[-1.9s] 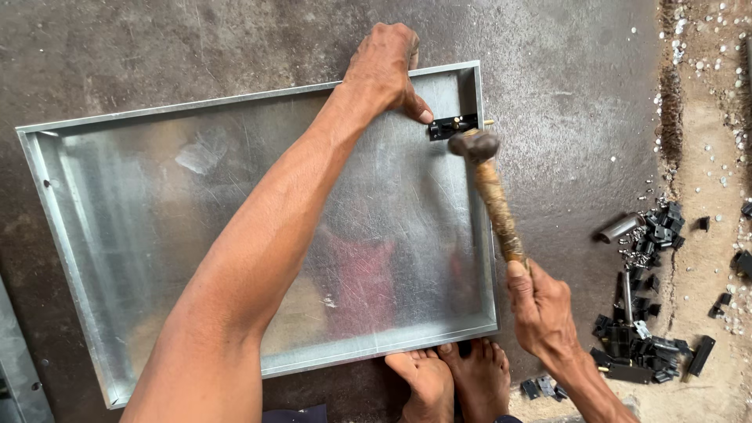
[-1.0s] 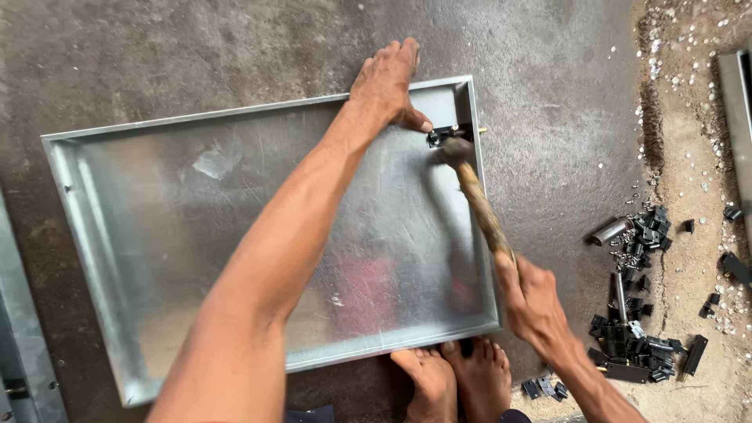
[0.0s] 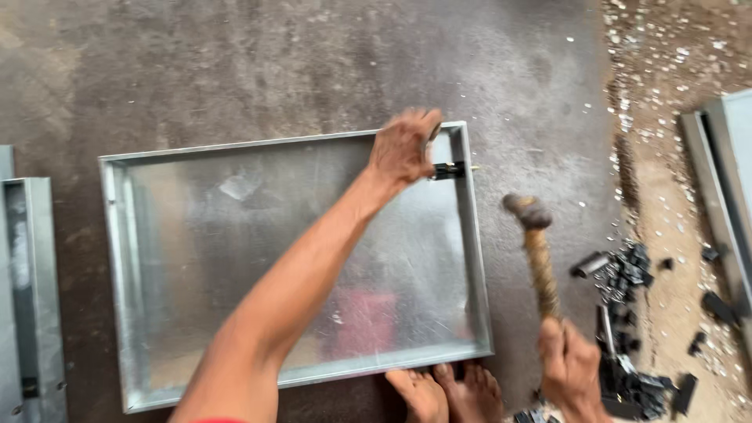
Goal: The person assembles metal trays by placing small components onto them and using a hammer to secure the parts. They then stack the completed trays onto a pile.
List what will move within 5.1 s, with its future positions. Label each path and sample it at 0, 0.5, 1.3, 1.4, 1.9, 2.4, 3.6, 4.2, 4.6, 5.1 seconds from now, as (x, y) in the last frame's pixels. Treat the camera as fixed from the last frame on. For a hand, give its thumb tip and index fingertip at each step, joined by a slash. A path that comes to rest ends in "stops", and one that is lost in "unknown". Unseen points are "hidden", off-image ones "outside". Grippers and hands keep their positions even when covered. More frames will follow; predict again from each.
shiny metal tray: (296, 261) (296, 261) (66, 125) (179, 176) (226, 177) (215, 183) stops
wooden-handled hammer: (541, 268) (541, 238) (500, 259) (500, 259) (500, 259) (500, 259) (500, 259) (500, 259) (500, 259) (470, 258)
black latch with brass pin: hidden hidden hidden hidden (564, 347) (382, 268) (375, 223) (378, 224) (394, 215) (390, 219)
left hand: (435, 152)/(435, 126) (389, 284)/(370, 276) (323, 307)/(319, 296) (377, 385)/(381, 367) (355, 265)/(341, 261) (378, 270)/(377, 249) (365, 217)/(369, 218) (369, 227)/(369, 216) (385, 218)/(383, 206) (387, 219)/(378, 213)
right hand: (548, 313)/(543, 331) (576, 297)/(589, 292) (339, 230)/(339, 178) (334, 316)/(335, 287) (546, 347)/(561, 331) (512, 255)/(512, 260) (492, 200)/(493, 199) (391, 236)/(403, 234) (434, 238)/(445, 231) (477, 307)/(479, 313)

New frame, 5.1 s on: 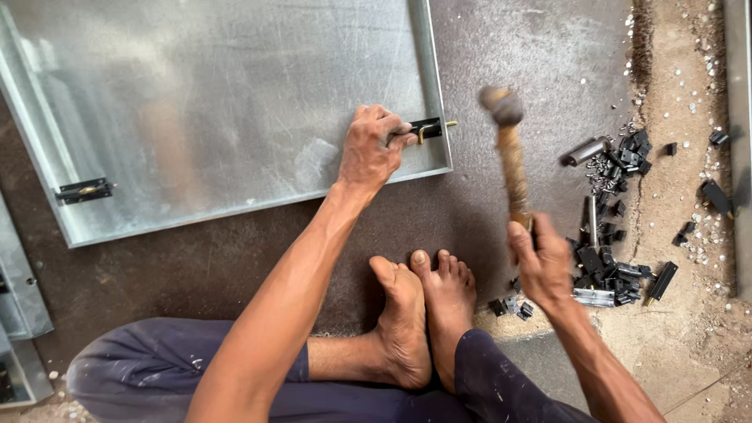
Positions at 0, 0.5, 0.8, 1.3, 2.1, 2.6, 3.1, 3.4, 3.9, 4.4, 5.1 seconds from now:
wooden-handled hammer: (512, 170) (480, 171) (537, 201) (619, 319) (614, 164) (559, 275) (551, 256) (533, 206) (581, 150) (538, 212) (579, 250)
thin steel punch: (592, 221) (592, 221) (592, 221) (587, 223) (426, 116) (451, 174) (476, 234) stops
thick steel cylinder: (584, 152) (584, 152) (584, 152) (584, 152) (584, 152) (584, 152) (439, 88) (429, 113) (430, 102) (441, 112) (568, 283)
left hand: (417, 138)/(406, 132) (416, 138)/(406, 134) (421, 144)/(422, 120) (572, 198)/(587, 204) (428, 118)/(431, 106) (572, 160)/(549, 138) (442, 101)/(450, 77) (424, 115)/(433, 96) (429, 112)/(431, 91) (436, 122)/(449, 115) (436, 192)/(415, 129)
right hand: (517, 227)/(518, 235) (489, 213)/(491, 231) (537, 253)/(529, 268) (596, 355)/(571, 366) (553, 234)/(542, 246) (558, 317)/(556, 332) (549, 307)/(539, 313) (548, 258)/(538, 272) (573, 222)/(553, 240) (540, 249)/(551, 264) (621, 100)/(622, 103)

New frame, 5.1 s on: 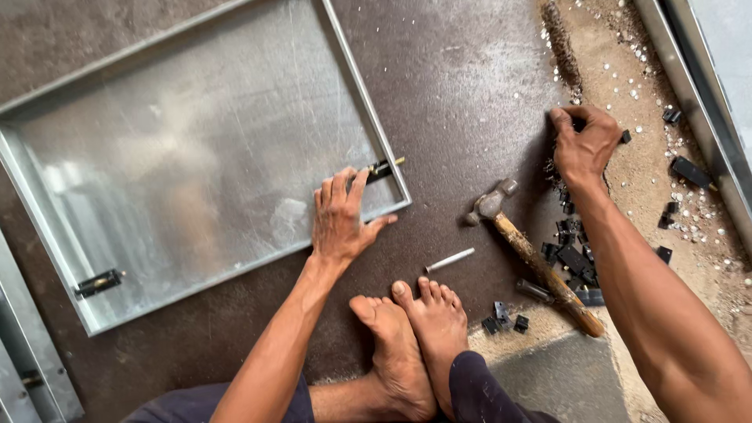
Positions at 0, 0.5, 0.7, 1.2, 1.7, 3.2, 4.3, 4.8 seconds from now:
shiny metal tray: (200, 159) (202, 170) (197, 165) (205, 168) (208, 182) (195, 168) stops
wooden-handled hammer: (537, 264) (537, 264) (537, 264) (531, 245) (422, 211) (483, 193) (484, 225) (490, 208)
black latch with brass pin: (374, 173) (371, 142) stops
thin steel punch: (450, 260) (450, 260) (450, 260) (450, 260) (450, 260) (450, 260) (353, 135) (370, 146)
left hand: (398, 221)/(366, 169) (357, 201)/(338, 202) (362, 191)/(345, 188) (370, 206)/(361, 198) (373, 205)/(365, 199) (352, 142)/(357, 139) (373, 146)/(373, 138) (380, 149)/(376, 147)
right hand: (555, 108)/(558, 110) (389, 192)/(390, 175) (392, 190)/(401, 166) (561, 287)/(588, 284) (463, 254)/(467, 271) (507, 252)/(507, 282) (513, 276)/(514, 305) (521, 269)/(514, 286)

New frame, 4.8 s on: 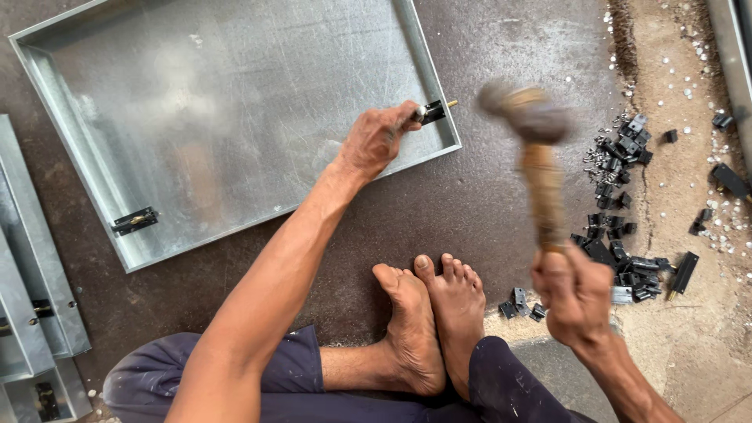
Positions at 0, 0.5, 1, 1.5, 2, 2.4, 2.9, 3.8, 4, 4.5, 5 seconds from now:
shiny metal tray: (241, 118) (241, 118) (241, 118) (241, 118) (241, 118) (241, 118) (241, 118) outside hidden hidden hidden
wooden-handled hammer: (544, 194) (481, 174) (507, 196) (474, 168) (489, 169) (478, 193) (519, 222) hidden hidden hidden (518, 249)
thin steel punch: (411, 118) (416, 121) (378, 59) (388, 68) (381, 62) (384, 69) (457, 243) stops
left hand: (416, 123)/(411, 120) (416, 129)/(418, 124) (398, 68)/(392, 67) (418, 109)/(391, 89) (417, 104)/(388, 79) (420, 111)/(392, 84) (424, 110)/(403, 98) outside outside unknown
right hand: (556, 259)/(541, 276) (509, 224)/(509, 251) (520, 246)/(517, 275) (494, 217)/(498, 249) (514, 216)/(514, 246) (499, 235)/(505, 254) (513, 238)/(525, 222) (163, 234)/(149, 220) unknown

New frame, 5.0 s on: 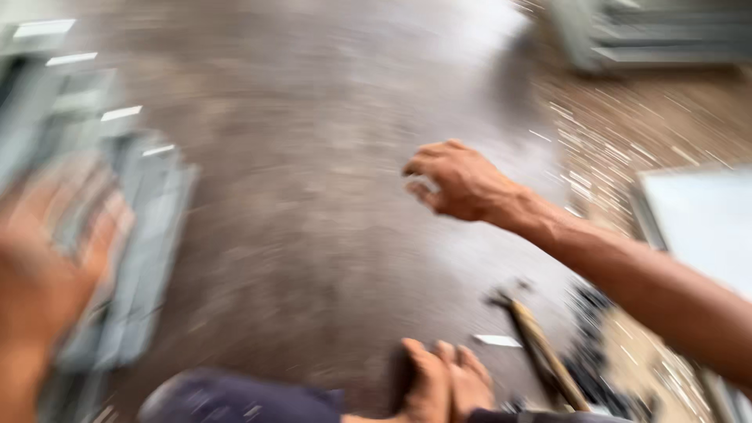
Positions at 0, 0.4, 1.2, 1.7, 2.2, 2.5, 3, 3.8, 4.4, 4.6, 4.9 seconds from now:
metal tray with white blotches: (705, 235) outside (489, 244) (387, 240) (380, 240) (379, 248) (347, 256) stops
black latch with brass pin: (717, 355) (717, 355) (717, 355) (717, 355) (698, 335) (714, 350) (670, 339) (457, 311) (451, 229) (457, 218) (456, 217)
left hand: (114, 224)/(105, 191) (450, 349)/(457, 322) (371, 315)/(379, 310) (443, 330)/(427, 315) (517, 356)/(502, 334) (472, 356)/(458, 334) (520, 318)/(525, 305) (434, 329)/(434, 320) (433, 239)/(432, 236) (439, 227)/(439, 227) (436, 228)/(438, 227)
right hand: (422, 189)/(417, 178) (706, 338)/(731, 341) (490, 328)/(492, 325) (687, 378)/(689, 366) (676, 354)/(682, 346) (703, 366)/(704, 364) (623, 341)/(622, 334) (595, 333)/(602, 328) (593, 340)/(603, 346) (591, 336)/(599, 338) (590, 323)/(591, 320)

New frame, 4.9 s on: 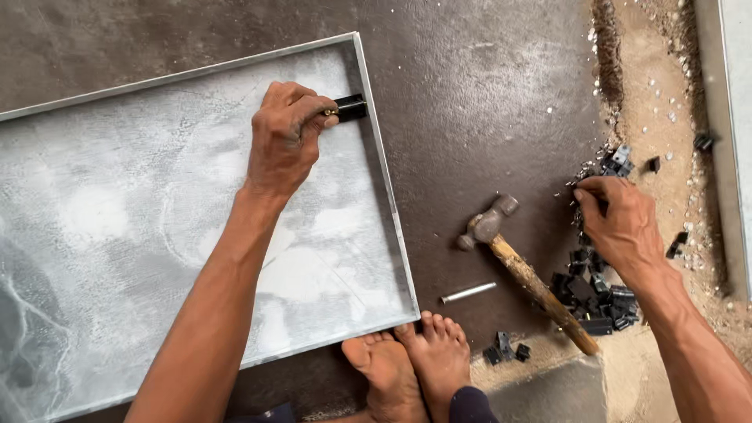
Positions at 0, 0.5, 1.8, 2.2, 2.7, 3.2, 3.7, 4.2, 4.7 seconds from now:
wooden-handled hammer: (535, 288) (535, 288) (513, 283) (523, 243) (425, 138) (448, 140) (410, 52) (421, 126) (445, 145)
black latch with brass pin: (345, 109) (334, 102) (362, 105) (354, 114) (350, 111) (354, 115) (350, 109) (344, 114) (345, 121)
left hand: (335, 112)/(337, 110) (336, 107)/(337, 102) (365, 109)/(347, 109) (367, 114)/(344, 116) (358, 116)/(349, 113) (363, 118)/(348, 121) (358, 121)/(346, 115) (364, 122)/(347, 123) (371, 134)/(344, 125)
right hand: (587, 194)/(589, 186) (425, 99)/(423, 77) (501, 308)/(517, 284) (524, 284)/(528, 269) (455, 189)/(466, 213) (462, 196)/(471, 213) (386, 136)/(405, 125) (434, 180)/(455, 201) (457, 204)/(460, 216)

